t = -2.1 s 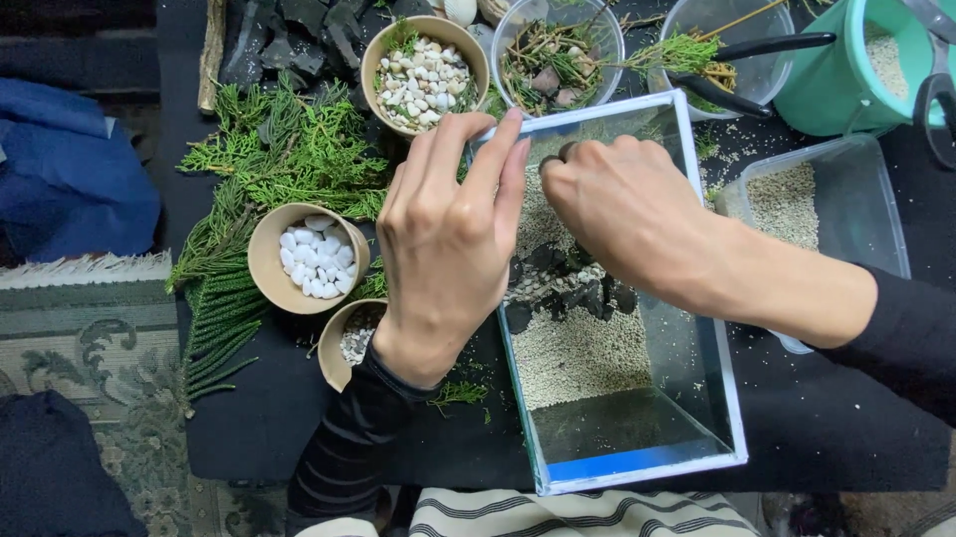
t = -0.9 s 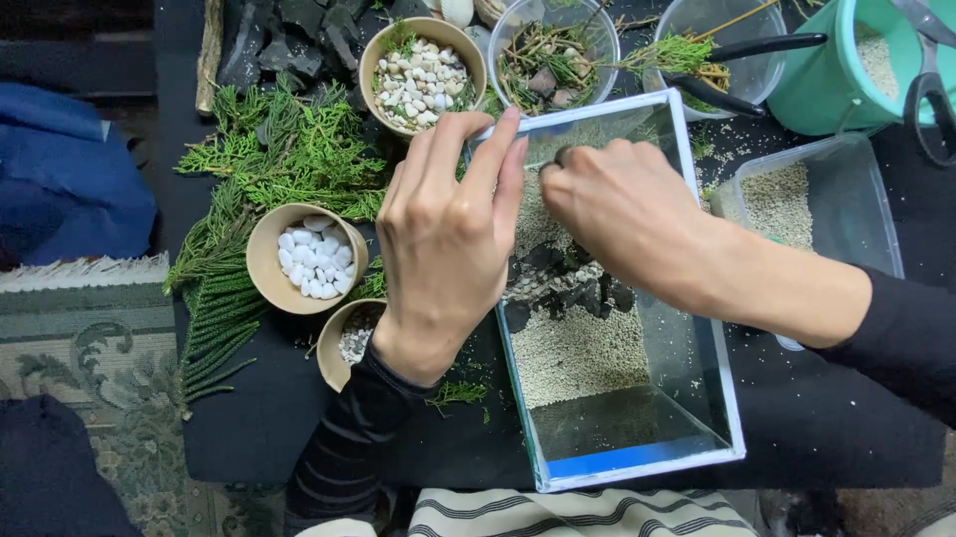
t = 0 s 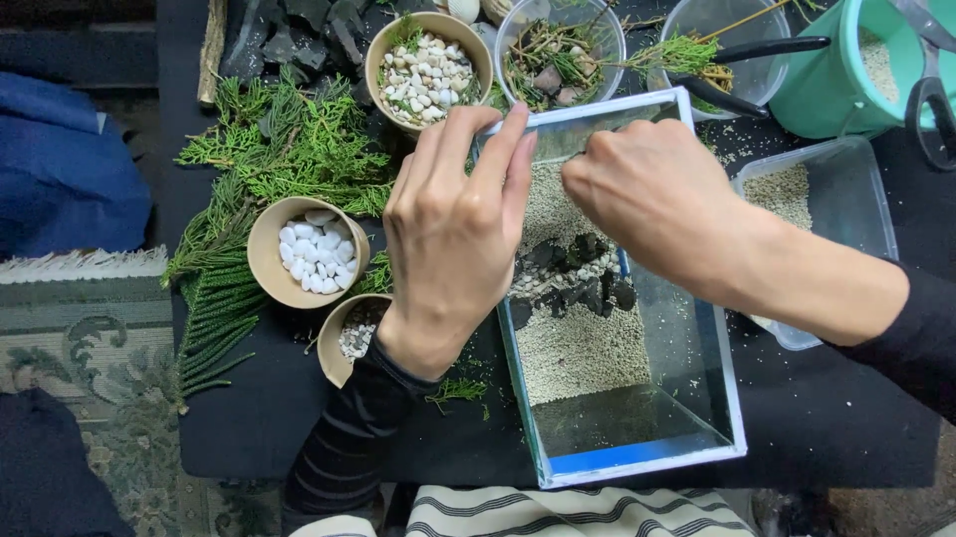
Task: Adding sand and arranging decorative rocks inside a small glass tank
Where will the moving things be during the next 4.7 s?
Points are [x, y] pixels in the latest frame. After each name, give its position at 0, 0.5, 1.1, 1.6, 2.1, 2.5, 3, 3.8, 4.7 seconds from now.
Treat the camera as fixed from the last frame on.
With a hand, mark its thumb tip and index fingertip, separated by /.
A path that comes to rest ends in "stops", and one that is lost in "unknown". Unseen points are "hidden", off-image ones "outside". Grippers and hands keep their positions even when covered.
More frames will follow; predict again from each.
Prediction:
right hand: [612, 175]/[626, 200] [612, 181]/[628, 200] [629, 191]/[645, 205] [631, 209]/[640, 210] [614, 222]/[651, 239] [614, 219]/[652, 235] [620, 226]/[656, 234] [621, 237]/[646, 246] [618, 244]/[639, 247]

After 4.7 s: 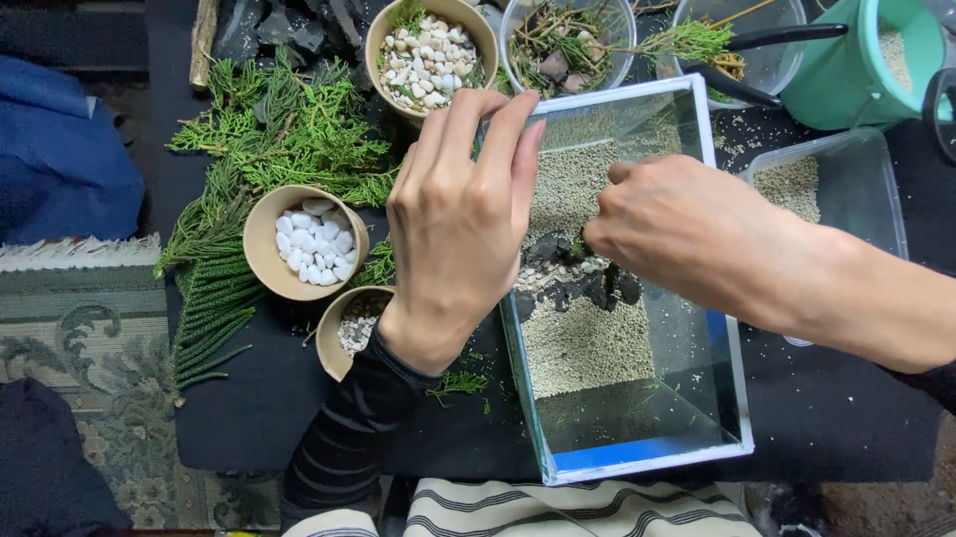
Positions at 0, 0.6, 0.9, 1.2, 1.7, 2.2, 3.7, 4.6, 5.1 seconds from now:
right hand: [626, 237]/[647, 240] [616, 236]/[647, 250] [618, 236]/[645, 242] [620, 234]/[644, 237] [622, 234]/[640, 240] [621, 237]/[636, 238] [618, 235]/[633, 240] [615, 250]/[638, 255] [606, 249]/[630, 266]

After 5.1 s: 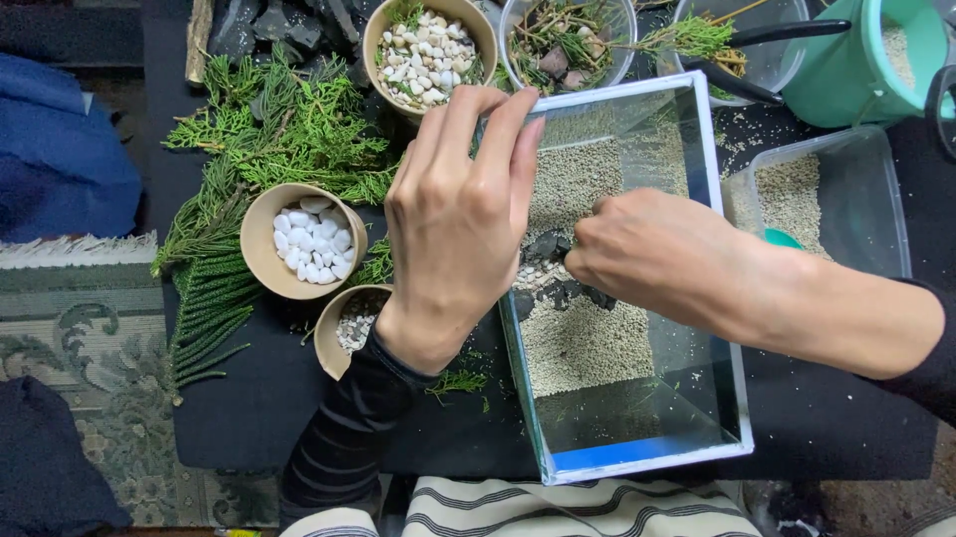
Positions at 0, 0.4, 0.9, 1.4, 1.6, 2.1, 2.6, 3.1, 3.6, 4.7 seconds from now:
right hand: [605, 248]/[630, 265] [604, 248]/[630, 269] [646, 250]/[656, 249] [623, 194]/[633, 204] [638, 183]/[646, 199] [603, 171]/[603, 191] [587, 188]/[570, 190] [587, 183]/[589, 196] [618, 185]/[624, 196] [594, 192]/[567, 187]

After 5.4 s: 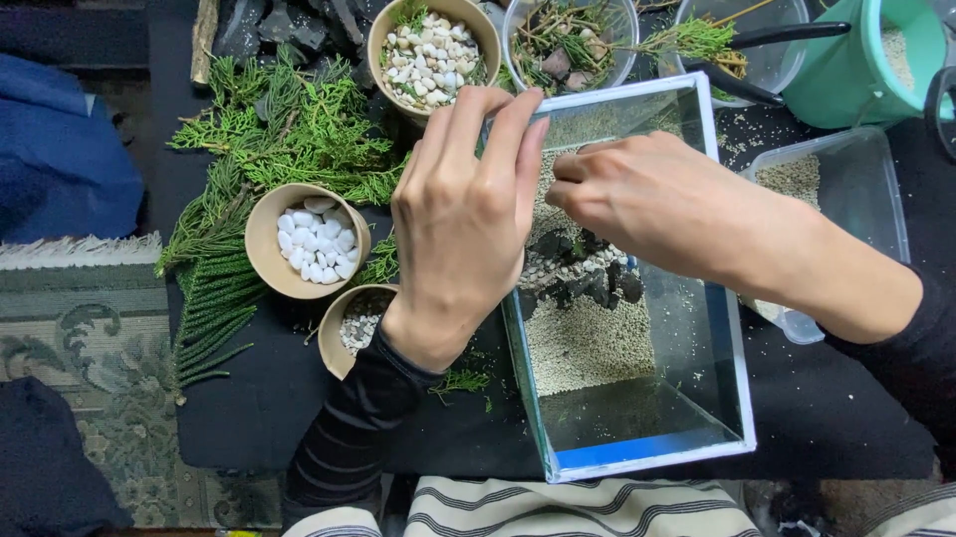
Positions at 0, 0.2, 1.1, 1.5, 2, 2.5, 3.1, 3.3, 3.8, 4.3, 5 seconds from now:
metal tweezers: hidden hidden hidden hidden hidden hidden [593, 143] [553, 151] hidden hidden hidden
right hand: [592, 198]/[596, 208] [590, 202]/[602, 211] [593, 207]/[601, 213] [598, 203]/[600, 211] [605, 244]/[593, 252] [626, 205]/[586, 206] [614, 181]/[618, 191] [585, 169]/[571, 168] [616, 168]/[623, 187] [631, 163]/[649, 189] [627, 157]/[637, 188]

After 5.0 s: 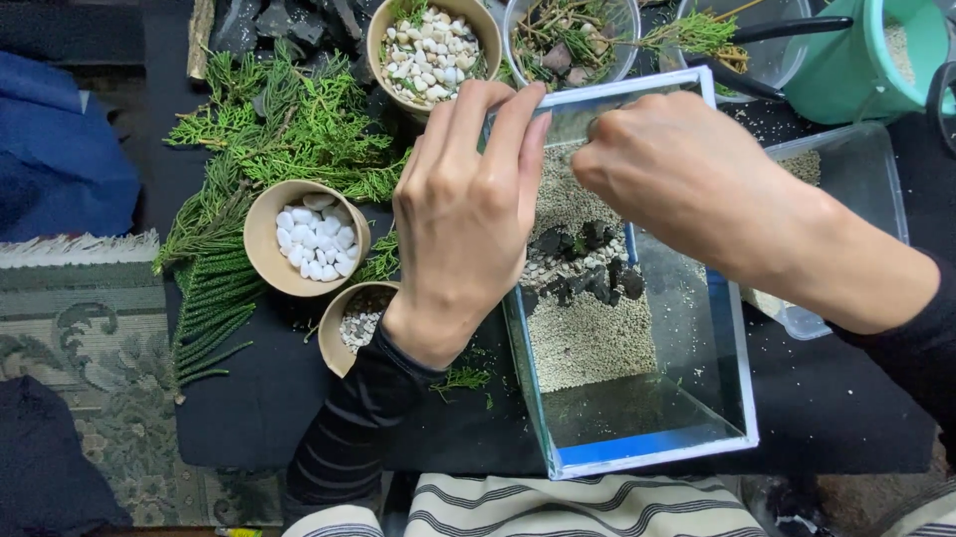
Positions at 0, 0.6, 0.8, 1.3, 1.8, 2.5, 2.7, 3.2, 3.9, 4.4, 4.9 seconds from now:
small glass tank: [626, 279] [626, 280] [626, 279] [627, 281] [627, 281] [628, 276] [630, 286] [653, 284] [657, 282] [656, 289] [646, 288]
metal tweezers: hidden hidden hidden hidden [813, 324] [786, 367] [782, 356] [821, 248] [815, 224] [707, 226] [625, 228]
left hand: [542, 123]/[534, 90] [544, 127]/[533, 92] [542, 122]/[534, 89] [542, 121]/[533, 88] [550, 123]/[540, 88] [568, 120]/[536, 103] [536, 136]/[503, 133] [481, 239]/[435, 301] [590, 217]/[561, 132] [549, 222]/[536, 145] [552, 227]/[529, 150]
right hand: [630, 152]/[641, 183] [626, 160]/[649, 195] [590, 174]/[600, 196] [701, 175]/[636, 165] [806, 345]/[822, 301] [731, 377]/[740, 323] [743, 360]/[749, 312] [795, 250]/[762, 197] [772, 203]/[764, 176] [757, 299]/[722, 249] [657, 240]/[674, 267]

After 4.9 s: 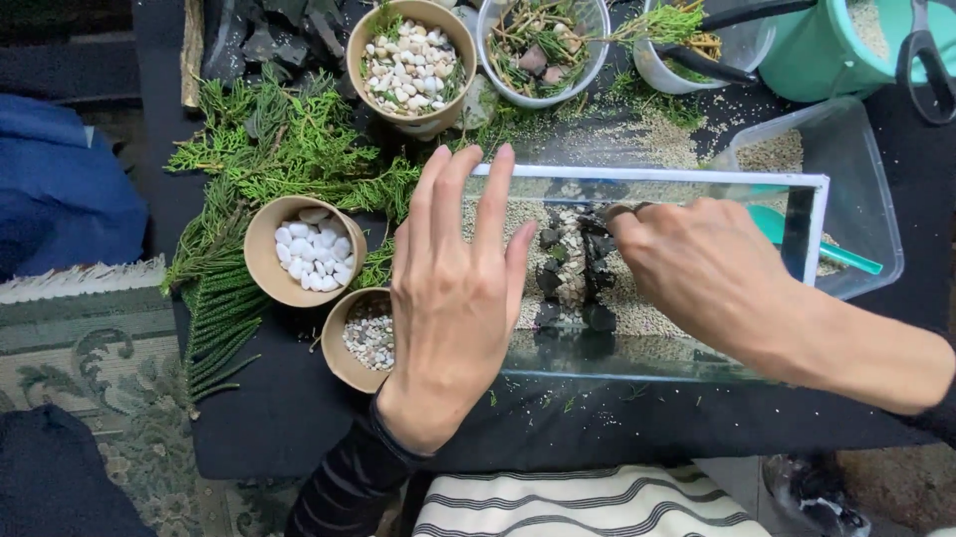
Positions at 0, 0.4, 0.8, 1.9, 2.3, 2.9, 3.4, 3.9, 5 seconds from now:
metal tweezers: [609, 218] [592, 214] hidden hidden hidden [590, 215] [598, 212] [594, 213] [696, 219]
right hand: [641, 227]/[659, 252] [600, 239]/[622, 243] [592, 233]/[611, 234] [583, 234]/[620, 246] [585, 234]/[624, 245] [586, 234]/[631, 251] [593, 225]/[640, 256] [593, 228]/[638, 253] [706, 251]/[703, 218]

